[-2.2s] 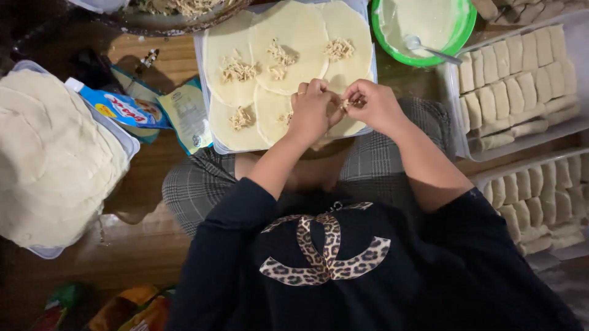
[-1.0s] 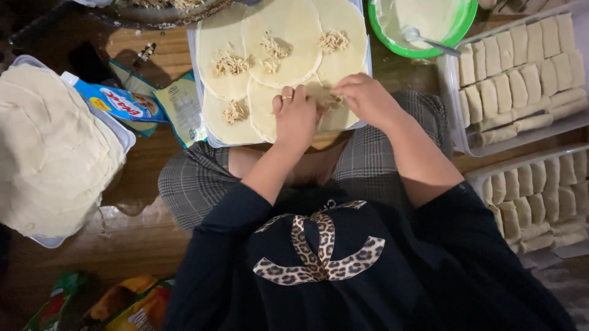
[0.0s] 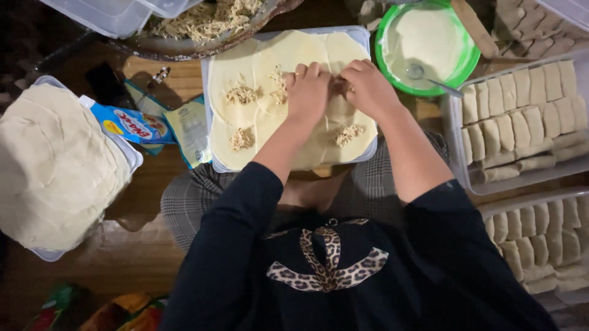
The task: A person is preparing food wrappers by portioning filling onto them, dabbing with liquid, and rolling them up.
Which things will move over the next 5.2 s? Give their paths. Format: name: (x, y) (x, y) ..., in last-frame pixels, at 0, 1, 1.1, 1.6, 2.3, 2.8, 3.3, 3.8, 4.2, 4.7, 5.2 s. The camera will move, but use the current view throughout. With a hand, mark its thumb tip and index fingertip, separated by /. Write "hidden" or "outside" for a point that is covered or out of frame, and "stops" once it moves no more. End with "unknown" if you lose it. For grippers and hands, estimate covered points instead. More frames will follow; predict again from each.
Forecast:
pinch of shredded chicken filling: hidden hidden hidden hidden hidden hidden hidden (200, 11) (203, 96) (228, 133) (232, 144)
left hand: (328, 85)/(327, 85) (276, 96)/(270, 90) (274, 97)/(268, 91) (271, 95)/(268, 92) (214, 103)/(211, 70) (213, 116)/(201, 106) (220, 144)/(218, 150) (209, 126)/(203, 129) (201, 113)/(199, 95) (233, 141)/(227, 138) (213, 135)/(209, 141)
right hand: (350, 92)/(343, 84) (298, 87)/(294, 82) (302, 82)/(299, 78) (287, 92)/(283, 90) (247, 103)/(241, 83) (235, 112)/(226, 114) (210, 81)/(224, 84) (207, 7)/(208, 17) (207, 93)/(205, 89) (233, 140)/(227, 138) (236, 149)/(237, 149)

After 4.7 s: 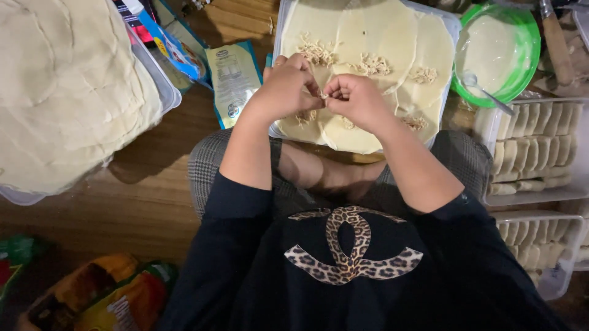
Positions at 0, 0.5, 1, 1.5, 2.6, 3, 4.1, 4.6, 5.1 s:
pinch of shredded chicken filling: (324, 96) (319, 108) (352, 91) (365, 120) hidden hidden hidden hidden hidden
left hand: (328, 106)/(314, 101) (310, 93)/(302, 99) (351, 85)/(353, 95) (355, 127)/(350, 123) (303, 53)/(300, 33) (282, 74)/(284, 85) (366, 117)/(365, 111) (346, 92)/(349, 79) (336, 59)/(336, 57)
right hand: (329, 105)/(325, 101) (324, 116)/(321, 116) (350, 99)/(346, 91) (376, 119)/(375, 111) (373, 40)/(372, 36) (383, 47)/(382, 58) outside unknown

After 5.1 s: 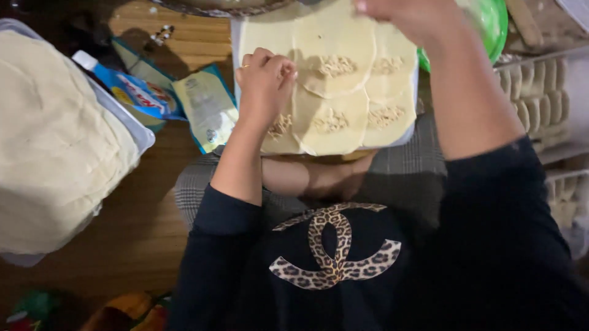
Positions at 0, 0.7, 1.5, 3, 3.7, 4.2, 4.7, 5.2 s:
pinch of shredded chicken filling: (386, 115) (386, 115) (386, 115) (397, 122) (388, 117) stops
left hand: (293, 74)/(293, 73) (348, 126)/(338, 128) (390, 68)/(385, 67) (405, 135)/(402, 115) (370, 101)/(367, 89) (321, 79)/(329, 73) (274, 78)/(271, 75) (277, 128)/(267, 116)
right hand: (355, 11)/outside (372, 125)/(369, 116) (418, 76)/(415, 66) (424, 130)/(423, 121) (425, 72)/(422, 70) (370, 64)/(369, 59) (334, 141)/(327, 116) (302, 140)/(295, 120)

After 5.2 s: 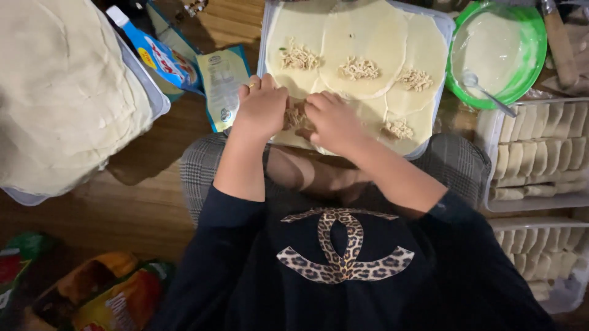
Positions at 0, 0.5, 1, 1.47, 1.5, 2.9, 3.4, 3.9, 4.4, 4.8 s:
metal spoon: (487, 95) (487, 95) (487, 95) (493, 84) (495, 84) (473, 64) (459, 51) (468, 62) (476, 71) (506, 67)
left hand: (287, 118)/(279, 103) (274, 60)/(287, 48) (286, 62)/(286, 42) (292, 57)/(287, 64) (294, 57)/(290, 63) (282, 42)/(275, 37) (281, 37)/(278, 36) (287, 32)/(283, 34) (284, 37)/(276, 36) (279, 39)/(272, 40)
right hand: (309, 134)/(306, 113) (323, 67)/(307, 57) (360, 43)/(350, 40) (503, 95)/(514, 91) (505, 99)/(515, 91) (487, 83)/(485, 74) (474, 71)/(469, 62) (494, 88)/(481, 77) (490, 89)/(488, 78) (516, 91)/(512, 80)

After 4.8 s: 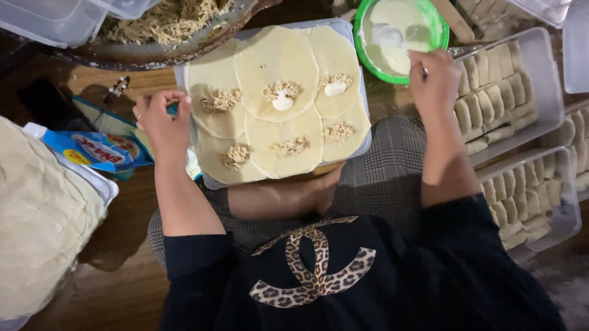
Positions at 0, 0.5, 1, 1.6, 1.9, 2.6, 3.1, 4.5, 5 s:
metal spoon: (403, 47) (390, 66) (383, 72) (303, 158) (384, 70) (400, 74) hidden (404, 98) (398, 81)
left hand: (187, 98)/(181, 101) (182, 96)/(177, 100) (157, 126)/(146, 118) (157, 151)/(144, 146) (160, 155)/(142, 149) (158, 154)/(146, 147) (163, 146)/(148, 143) (163, 150)/(150, 151) (165, 139)/(155, 136)
right hand: (417, 66)/(409, 58) (398, 75)/(394, 73) (398, 81)/(394, 73) (332, 151)/(323, 144) (401, 75)/(395, 67) (415, 78)/(412, 73) (407, 73)/(407, 74) (420, 103)/(415, 105) (425, 80)/(419, 82)

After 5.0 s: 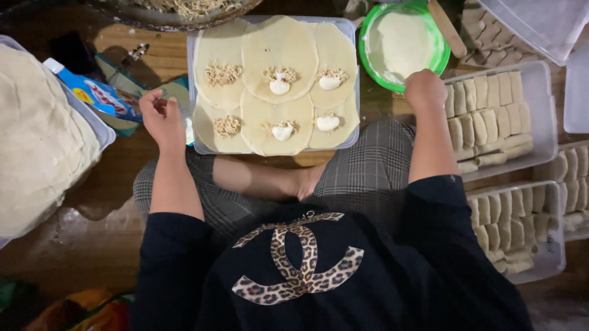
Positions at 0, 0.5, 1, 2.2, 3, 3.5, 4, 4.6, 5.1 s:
metal spoon: (387, 80) (389, 73) (227, 57) hidden (380, 68) (248, 102) (375, 44) (363, 54) (363, 54)
left hand: (169, 99)/(161, 94) (131, 44)/(119, 43) (166, 55)/(163, 53) (172, 53)/(168, 48) (170, 54)/(165, 49) (167, 55)/(165, 52) (167, 56)/(166, 52) (249, 70)/(260, 67) (247, 81)/(260, 60)
right hand: (418, 90)/(413, 93) (402, 80)/(399, 81) (252, 73)/(242, 66) (404, 80)/(403, 81) (390, 79)/(389, 74) (269, 113)/(262, 110) (391, 68)/(391, 56) (283, 67)/(278, 66) (314, 52)/(310, 51)

